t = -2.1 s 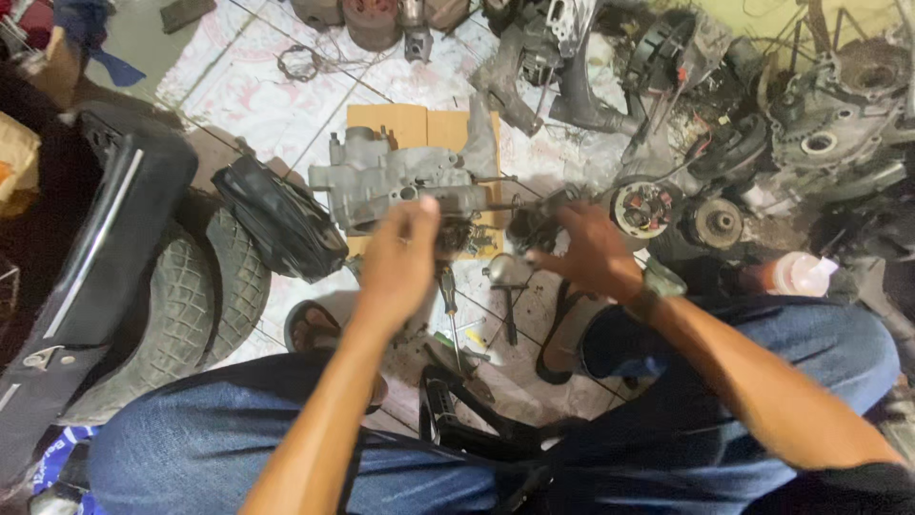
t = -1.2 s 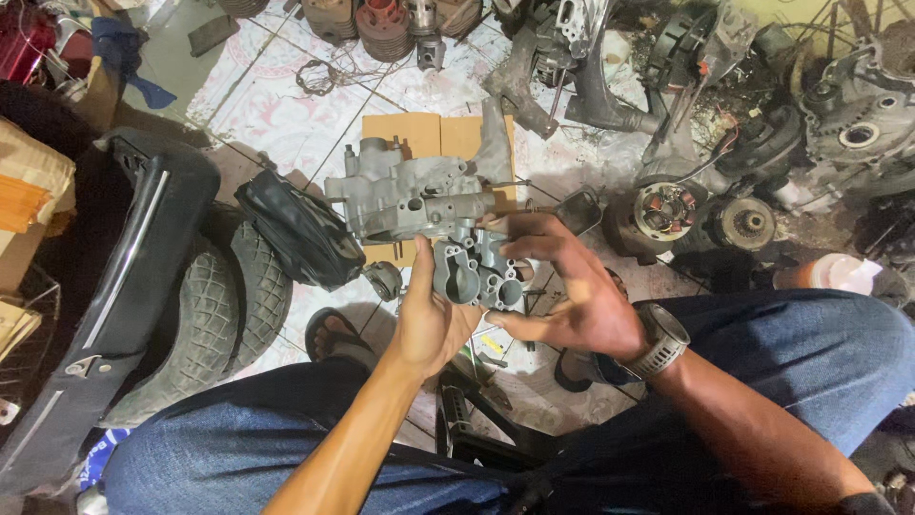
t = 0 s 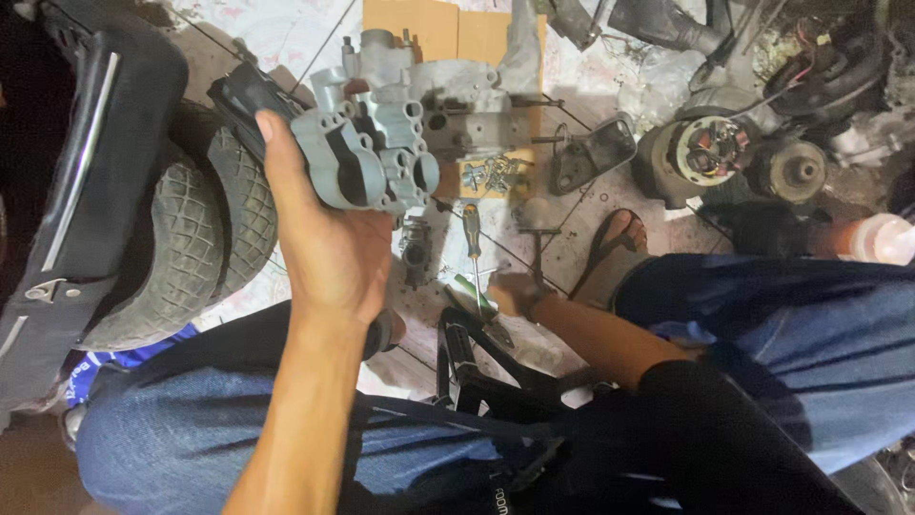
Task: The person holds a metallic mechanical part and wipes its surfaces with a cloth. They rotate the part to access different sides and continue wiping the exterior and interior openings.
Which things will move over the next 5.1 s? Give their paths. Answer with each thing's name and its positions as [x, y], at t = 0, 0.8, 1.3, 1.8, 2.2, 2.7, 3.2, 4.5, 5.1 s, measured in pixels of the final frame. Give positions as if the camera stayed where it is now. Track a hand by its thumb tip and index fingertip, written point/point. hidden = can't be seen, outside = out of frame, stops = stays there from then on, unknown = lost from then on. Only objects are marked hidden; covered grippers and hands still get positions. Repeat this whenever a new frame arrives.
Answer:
gray metal carburetor body: [365, 147] [406, 196] [465, 201] [469, 206] [476, 215] [476, 223] [480, 212] [504, 215] [504, 220]
small gray-brown cloth scrap: hidden [520, 224] [613, 196] [572, 199] [589, 179] [603, 201] [562, 213] hidden hidden
left hand: [265, 130]/[359, 89] [294, 144]/[447, 112] [381, 165]/[485, 139] [403, 162]/[483, 142] [413, 167]/[508, 149] [415, 176]/[520, 159] [423, 173]/[503, 156] [486, 165]/[528, 200] [493, 166]/[515, 214]
right hand: [498, 307]/[499, 307] [522, 250]/[530, 247] [621, 265]/[600, 217] [589, 259]/[585, 217] [605, 233]/[609, 202] [598, 255]/[593, 203] [565, 258]/[572, 219] [530, 287]/[519, 254] [527, 275]/[527, 266]

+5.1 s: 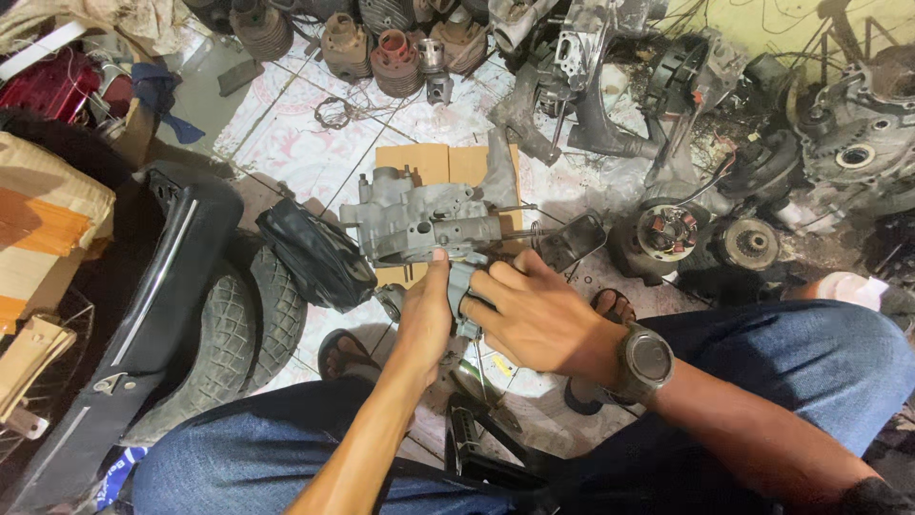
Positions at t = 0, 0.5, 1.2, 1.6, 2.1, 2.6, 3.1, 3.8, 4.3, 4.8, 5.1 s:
left hand: [447, 246]/[475, 283] [439, 255]/[464, 282] [444, 255]/[464, 275] [445, 247]/[455, 257] [427, 245]/[455, 265] [436, 254]/[467, 287] [429, 253]/[467, 279] [428, 258]/[443, 233] [429, 250]/[446, 239] [430, 256]/[443, 232] [427, 245]/[471, 266]
right hand: [482, 326]/[483, 320] [473, 328]/[480, 327] [487, 313]/[478, 312] [476, 328]/[465, 315] [458, 354]/[470, 330] [459, 324]/[474, 309] [461, 318]/[472, 304] [473, 340]/[460, 334] [454, 329]/[463, 325] [454, 319]/[468, 312] [461, 324]/[471, 307]

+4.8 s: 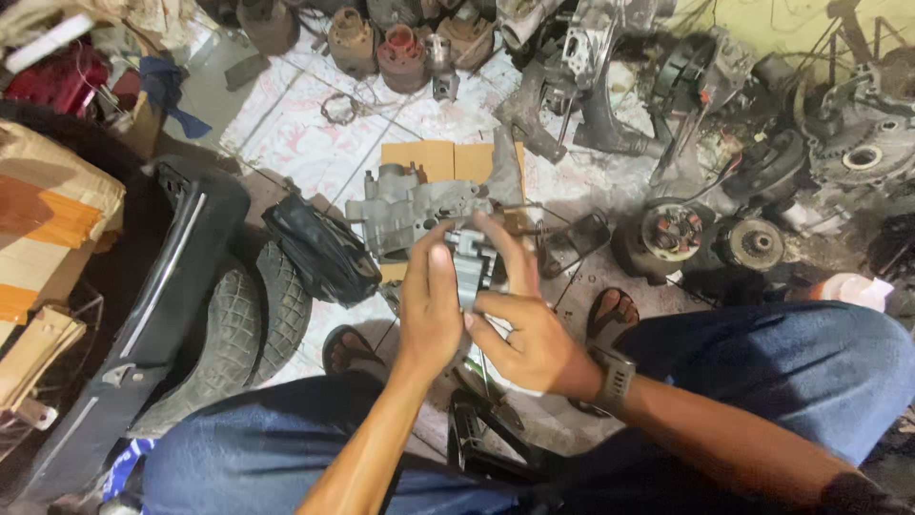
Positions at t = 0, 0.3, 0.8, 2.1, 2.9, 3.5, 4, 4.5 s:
gray metal carburetor body: [470, 266] [465, 276] [462, 281] [474, 276] [463, 284] [470, 287] [469, 288] [461, 269]
left hand: [439, 252]/[451, 228] [435, 241]/[478, 263] [435, 242]/[477, 271] [435, 238]/[478, 270] [439, 234]/[473, 267] [454, 247]/[476, 282] [454, 246]/[468, 271] [419, 235]/[455, 239]
right hand: [462, 315]/[475, 308] [468, 319]/[478, 303] [472, 322]/[467, 296] [479, 322]/[476, 315] [474, 332]/[470, 307] [465, 338]/[477, 317] [459, 339]/[477, 317] [483, 310]/[477, 315]

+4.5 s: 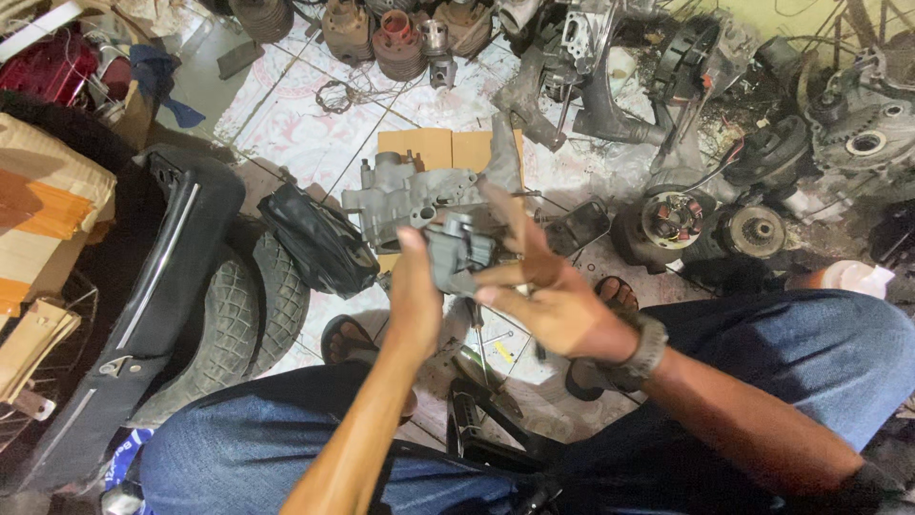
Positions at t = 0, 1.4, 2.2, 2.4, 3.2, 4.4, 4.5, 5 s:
small gray-brown cloth scrap: hidden [502, 363] [513, 344] [516, 339] [503, 323] hidden hidden hidden
left hand: [413, 223]/[451, 228] [405, 242]/[468, 228] [410, 233]/[462, 231] [418, 233]/[466, 229] [400, 236]/[487, 234] [420, 238]/[471, 235] [425, 237]/[473, 235] [417, 240]/[473, 242]
right hand: [479, 299]/[473, 304] [509, 355]/[453, 305] [510, 354]/[459, 293] [521, 359]/[461, 307] [526, 337]/[501, 313] [494, 328]/[474, 290] [496, 328]/[488, 314] [487, 329]/[470, 297]

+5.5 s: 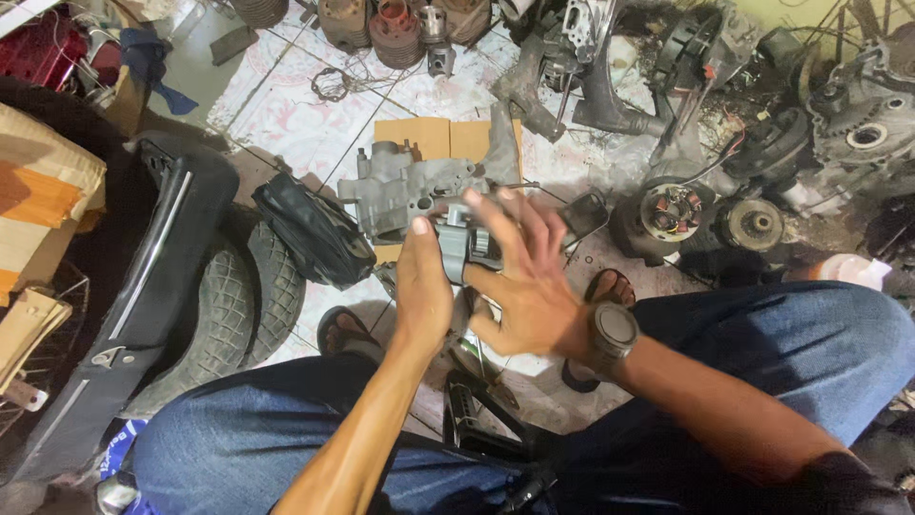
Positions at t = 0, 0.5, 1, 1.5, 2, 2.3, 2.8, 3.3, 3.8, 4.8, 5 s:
left hand: [420, 220]/[450, 211] [434, 231]/[450, 208] [433, 232]/[442, 192] [434, 226]/[462, 210] [424, 219]/[461, 229] [425, 239]/[444, 213] [428, 236]/[465, 206] [414, 230]/[476, 219] [408, 230]/[458, 218] [380, 246]/[438, 222] [383, 246]/[443, 219]
right hand: [483, 309]/[476, 290] [467, 332]/[449, 302] [473, 337]/[454, 298] [467, 353]/[466, 314] [466, 321]/[469, 282] [466, 345]/[468, 317] [487, 306]/[486, 298] [493, 316]/[455, 293] [467, 335]/[461, 310] [463, 325]/[444, 324] [462, 326]/[452, 321]

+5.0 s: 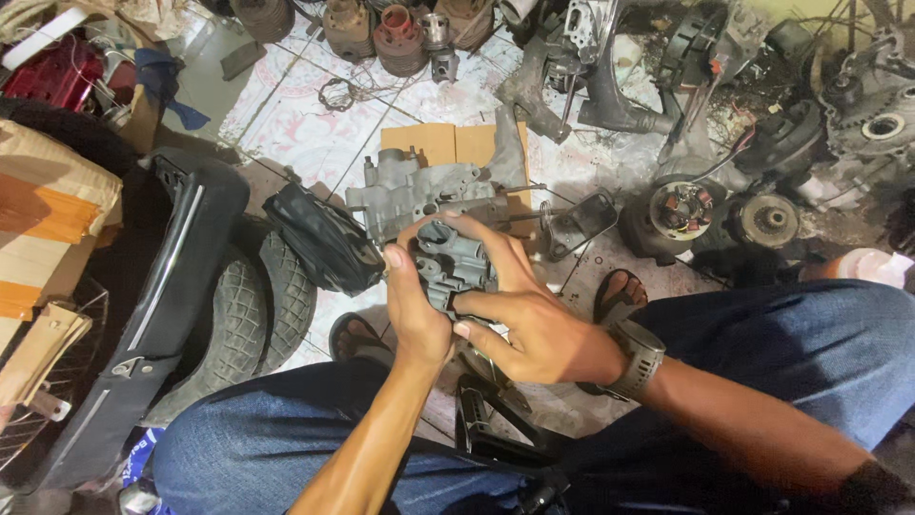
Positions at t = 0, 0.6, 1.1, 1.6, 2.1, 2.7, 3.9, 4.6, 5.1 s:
gray metal carburetor body: [452, 265] [451, 265] [448, 265] [449, 263] [423, 276] [452, 271] [463, 275] [456, 278] [447, 281]
small gray-brown cloth scrap: hidden hidden hidden hidden [530, 319] hidden hidden hidden [539, 384]
left hand: [383, 257]/[442, 227] [388, 255]/[446, 227] [387, 251]/[442, 230] [384, 250]/[440, 230] [344, 248]/[437, 227] [390, 258]/[457, 227] [419, 259]/[471, 233] [390, 252]/[474, 232] [388, 250]/[471, 237]
right hand: [464, 333]/[454, 328] [467, 331]/[451, 328] [462, 332]/[450, 325] [467, 327]/[449, 324] [522, 354]/[502, 329] [484, 331]/[458, 312] [499, 375]/[478, 336] [513, 389]/[455, 328] [541, 408]/[485, 360]

